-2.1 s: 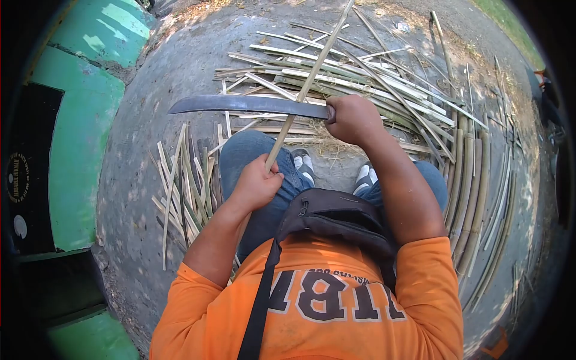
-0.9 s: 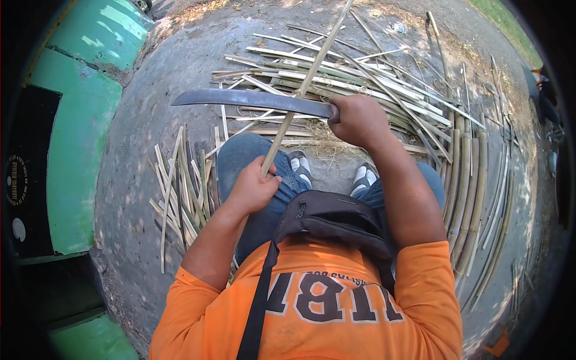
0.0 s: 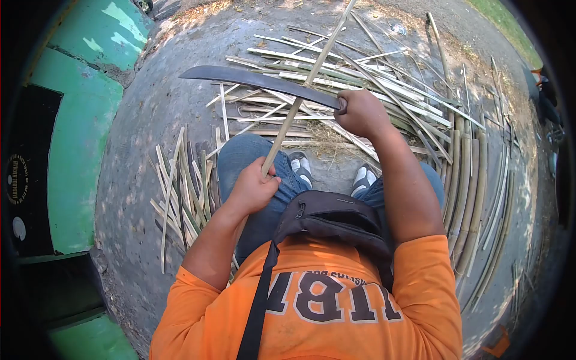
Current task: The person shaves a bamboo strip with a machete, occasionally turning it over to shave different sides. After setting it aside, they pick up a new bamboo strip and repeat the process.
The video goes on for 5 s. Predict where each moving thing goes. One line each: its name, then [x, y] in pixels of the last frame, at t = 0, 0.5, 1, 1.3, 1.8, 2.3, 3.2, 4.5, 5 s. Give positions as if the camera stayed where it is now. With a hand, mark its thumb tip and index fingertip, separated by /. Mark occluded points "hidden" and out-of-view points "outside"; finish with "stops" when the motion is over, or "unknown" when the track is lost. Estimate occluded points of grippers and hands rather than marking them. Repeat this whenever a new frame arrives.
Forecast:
long steel machete: [273, 83] [250, 138] [253, 121] [252, 120] [252, 120] [250, 132] [256, 113] [250, 143] [261, 104]
right hand: [340, 107]/[342, 107] [321, 135]/[322, 132] [323, 126]/[325, 123] [320, 129]/[320, 125] [321, 124]/[323, 121] [320, 130]/[320, 126] [325, 124]/[328, 123] [318, 137]/[319, 132] [333, 116]/[335, 114]

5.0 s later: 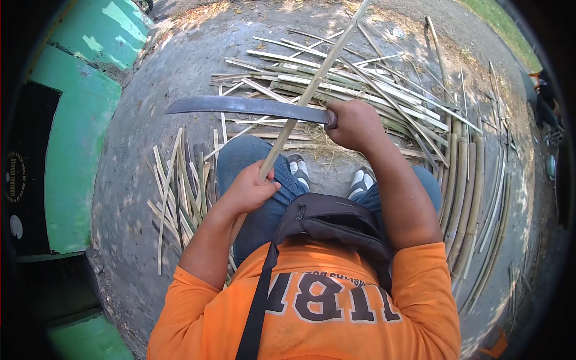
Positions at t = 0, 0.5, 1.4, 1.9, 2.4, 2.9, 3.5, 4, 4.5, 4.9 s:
long steel machete: [261, 106] [271, 79] [251, 120] [256, 107] [262, 102] [256, 117] [273, 82] [261, 97] [254, 117] [255, 112]
right hand: [332, 120]/[335, 118] [333, 111]/[334, 110] [319, 129]/[319, 126] [323, 125]/[324, 124] [328, 121]/[328, 118] [326, 125]/[327, 122] [334, 110]/[336, 110] [327, 119]/[328, 116] stops

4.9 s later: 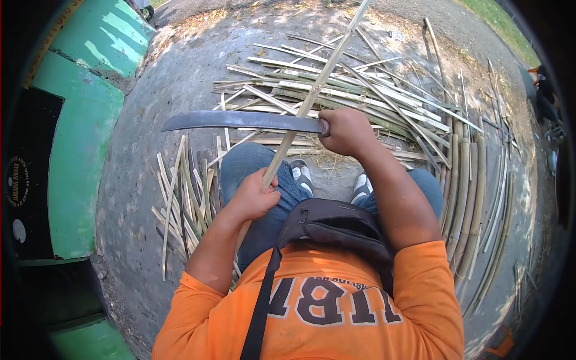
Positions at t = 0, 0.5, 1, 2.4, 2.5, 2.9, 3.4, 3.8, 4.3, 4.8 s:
long steel machete: [256, 120] [259, 108] [274, 83] [252, 124] [252, 145] [272, 93] [292, 69] [261, 135] [255, 138] [300, 65]
right hand: [328, 129]/[329, 124] [327, 125]/[329, 123] [335, 117]/[337, 117] [319, 133]/[323, 131] [318, 138]/[321, 134] [333, 119]/[335, 121] [349, 109]/[351, 110] [327, 129]/[329, 126] [323, 137]/[324, 134] [351, 106]/[352, 106]

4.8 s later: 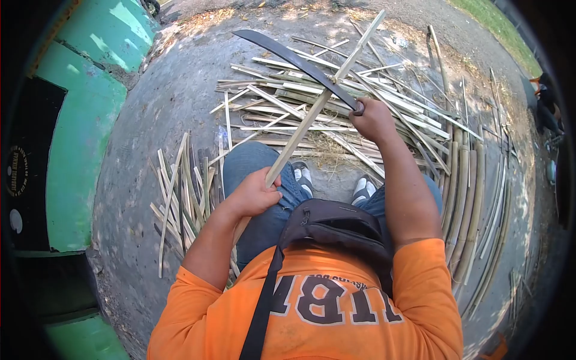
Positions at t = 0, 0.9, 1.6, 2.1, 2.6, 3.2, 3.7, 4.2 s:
long steel machete: [307, 67] [277, 93] [270, 98] [297, 83] [310, 62] [315, 61] [269, 131] [271, 117]
right hand: [356, 110]/[357, 109] [337, 121]/[339, 122] [336, 122]/[337, 122] [360, 115]/[361, 113] [358, 108]/[359, 108] [364, 109]/[366, 107] [338, 131]/[338, 129] [337, 128]/[339, 130]

